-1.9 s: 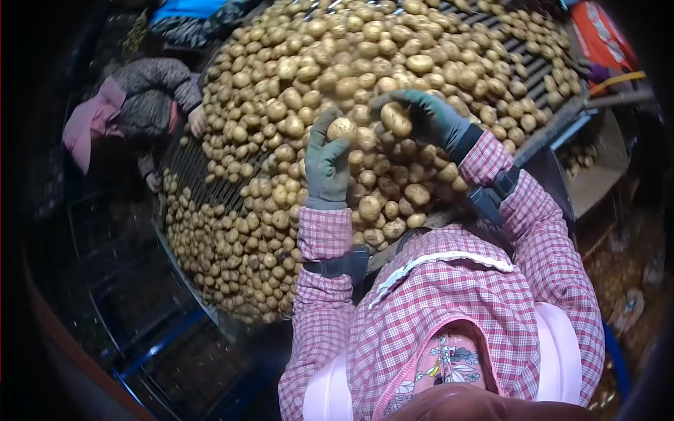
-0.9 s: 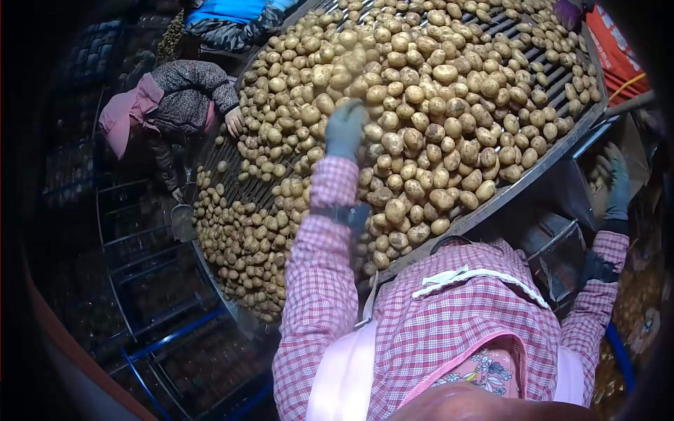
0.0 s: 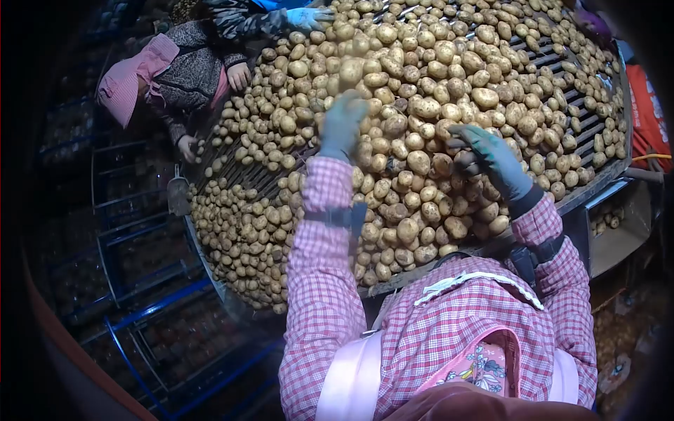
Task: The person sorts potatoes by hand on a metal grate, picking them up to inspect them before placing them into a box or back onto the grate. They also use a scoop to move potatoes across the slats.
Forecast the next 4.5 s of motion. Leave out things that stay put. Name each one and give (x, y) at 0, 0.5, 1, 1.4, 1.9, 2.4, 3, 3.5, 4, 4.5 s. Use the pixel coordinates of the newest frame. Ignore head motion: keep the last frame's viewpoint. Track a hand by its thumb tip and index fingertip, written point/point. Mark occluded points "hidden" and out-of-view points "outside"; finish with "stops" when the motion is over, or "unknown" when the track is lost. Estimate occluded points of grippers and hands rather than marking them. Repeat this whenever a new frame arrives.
round tan potato: (467, 163) (484, 197) (546, 247) (609, 317) hidden hidden hidden hidden hidden hidden
pale oval potato: hidden (365, 69) (549, 219) (623, 307) hidden hidden hidden hidden hidden hidden
brownish potato: hidden hidden hidden hidden hidden hidden hidden hidden (516, 104) (542, 92)
left hand: (368, 103)/(363, 95) (373, 73)/(366, 57) (494, 193)/(499, 171) (476, 208)/(479, 193) (459, 134)/(458, 116) (446, 93)/(442, 81) (515, 84)/(503, 70) (476, 84)/(467, 71) (465, 35)/(454, 26) (518, 34)/(514, 30)
right hand: (468, 132)/(453, 131) (472, 182)/(461, 167) (564, 217)/(549, 210) (628, 312)/(630, 307) (540, 144)/(532, 136) (491, 107)/(487, 103) (546, 111)/(540, 108) (517, 87)/(517, 84) (520, 109)/(512, 95) (550, 80)/(532, 74)

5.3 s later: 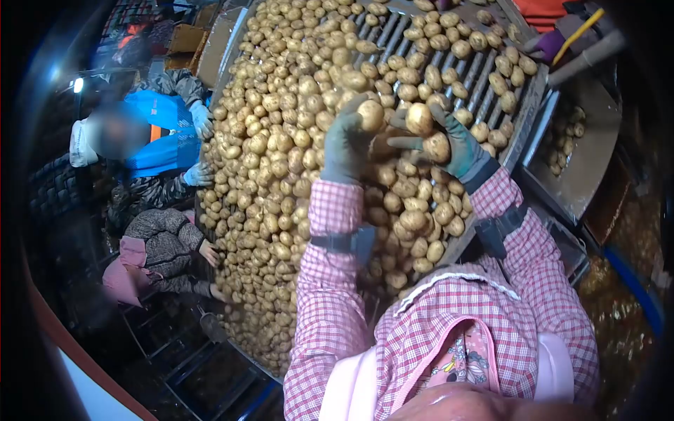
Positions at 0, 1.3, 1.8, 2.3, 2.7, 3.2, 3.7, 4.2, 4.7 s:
oval tan potato: hidden hidden hidden hidden hidden hidden hidden (333, 173) (396, 188)
left hand: (360, 118)/(369, 95) (314, 288)/(310, 277) (367, 238)/(341, 220) (387, 161)/(348, 134) (283, 229)/(265, 224) (317, 238)/(292, 228) (310, 236)/(286, 228) (269, 165)/(263, 162) (278, 109)/(271, 98)
right hand: (434, 105)/(400, 112) (526, 187)/(517, 168) (354, 238)/(351, 223) (393, 214)/(385, 188) (402, 145)/(399, 139) (274, 153)/(275, 145) (284, 172)/(285, 163) (326, 155)/(316, 159) (385, 169)/(376, 170)

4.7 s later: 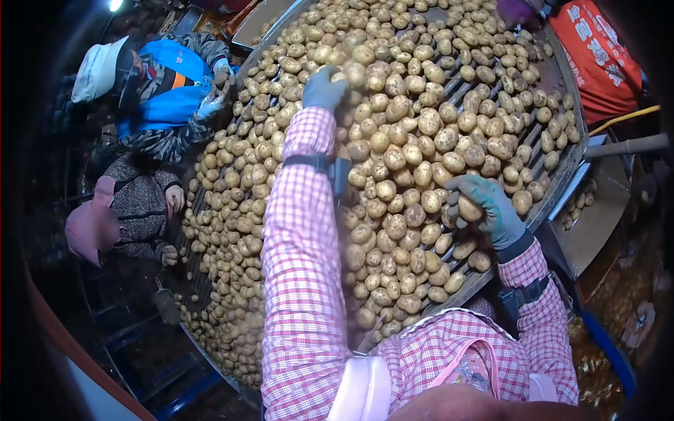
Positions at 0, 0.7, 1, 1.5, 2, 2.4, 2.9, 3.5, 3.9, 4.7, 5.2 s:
oval tan potato: (470, 207) (468, 303) (537, 321) hidden hidden hidden hidden hidden hidden hidden hidden
speckled yellow potato: (339, 78) (469, 280) (550, 302) (586, 314) hidden hidden hidden hidden hidden hidden hidden
large tan potato: hidden hidden hidden hidden hidden hidden (351, 321) (505, 301) (586, 272) hidden hidden
round tan potato: hidden hidden hidden hidden hidden hidden (403, 308) (438, 351) (574, 289) hidden hidden
left hand: (343, 85)/(337, 72) (434, 266)/(455, 251) (376, 286)/(396, 272) (353, 295)/(369, 284) (298, 314)/(301, 303) (370, 337)/(355, 321) (341, 324)/(351, 308) (431, 348)/(431, 320) (412, 330)/(414, 312) (311, 311)/(297, 302) (279, 309)/(268, 298)
right hand: (468, 185)/(450, 183) (481, 264)/(452, 278) (559, 299)/(539, 299) (600, 300)/(592, 296) (587, 206)/(579, 190) (407, 324)/(405, 314) (396, 318)/(400, 297) (428, 335)/(418, 335) (587, 276)/(582, 264) (347, 259)/(342, 238) (342, 281)/(344, 260)

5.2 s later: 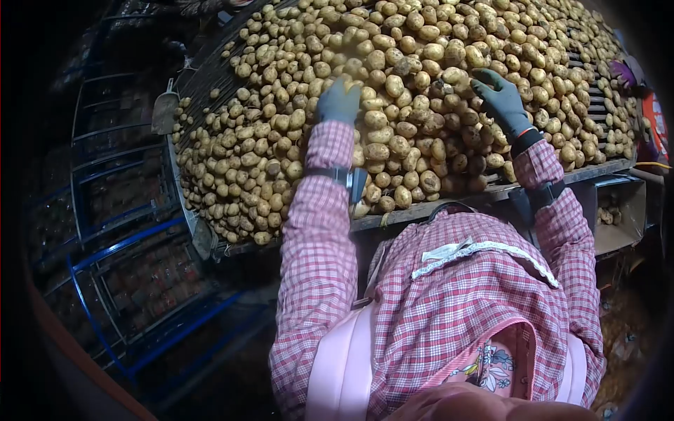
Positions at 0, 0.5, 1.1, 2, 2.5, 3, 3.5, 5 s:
oval brown potato: hidden hidden (443, 99) (511, 152) (571, 234) hidden hidden hidden
oval yellow potato: hidden hidden hidden (497, 101) (579, 213) (615, 294) hidden hidden
left hand: (363, 88)/(348, 80) (370, 85)/(365, 80) (444, 101)/(440, 84) (492, 90)/(497, 90) (497, 134)/(498, 134) (449, 130)/(451, 127) (351, 145)/(350, 137) (356, 129)/(333, 119)
right hand: (471, 83)/(472, 75) (450, 119)/(439, 128) (467, 100)/(447, 107) (514, 122)/(496, 111) (588, 221)/(577, 207) (622, 295)/(617, 294) (525, 143)/(511, 136) (465, 148)/(450, 149)

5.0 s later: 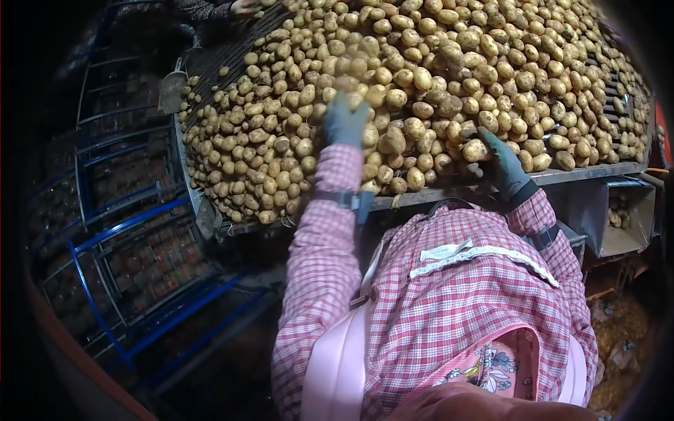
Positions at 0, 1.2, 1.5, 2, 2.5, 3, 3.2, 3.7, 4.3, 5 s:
oblong tan potato: hidden (395, 103) (473, 132) (489, 132) (494, 148) (495, 156) (490, 153) (503, 158) (531, 191) hidden
dirt-spotted potato: hidden hidden hidden hidden hidden hidden (339, 70) (481, 129) (530, 158) hidden
left hand: (371, 106)/(347, 95) (402, 113)/(389, 99) (304, 110)/(293, 105) (405, 64)/(374, 46) (331, 70)/(324, 61) (339, 75)/(328, 61) (337, 71)/(337, 67) (477, 108)/(483, 115) (535, 138)/(535, 137) (426, 104)/(432, 100)
right hand: (483, 131)/(467, 131) (453, 113)/(434, 117) (481, 113)/(464, 116) (501, 109)/(477, 115) (496, 128)/(481, 130) (493, 129)/(475, 133) (489, 124)/(470, 130) (504, 132)/(491, 122) (536, 164)/(527, 145) (643, 223)/(644, 216)

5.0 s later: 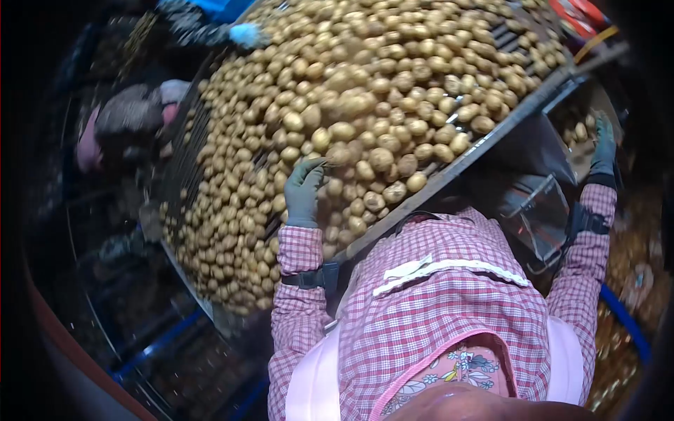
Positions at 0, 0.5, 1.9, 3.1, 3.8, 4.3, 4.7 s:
round tan potato: hidden hidden (297, 158) (462, 128) hidden hidden hidden
small tan potato: hidden hidden (350, 101) (475, 155) hidden hidden hidden
left hand: (319, 168)/(322, 161) (291, 332)/(295, 342) (283, 151)/(287, 145) (422, 124)/(422, 118) (311, 61)/(306, 57) (386, 29)/(377, 21) (441, 59)/(442, 34)
right hand: (600, 117)/(598, 110) (370, 83)/(364, 82) (355, 116)/(358, 106) (467, 118)/(457, 125) (470, 47)/(463, 49) (427, 56)/(418, 70) (452, 42)/(437, 43)

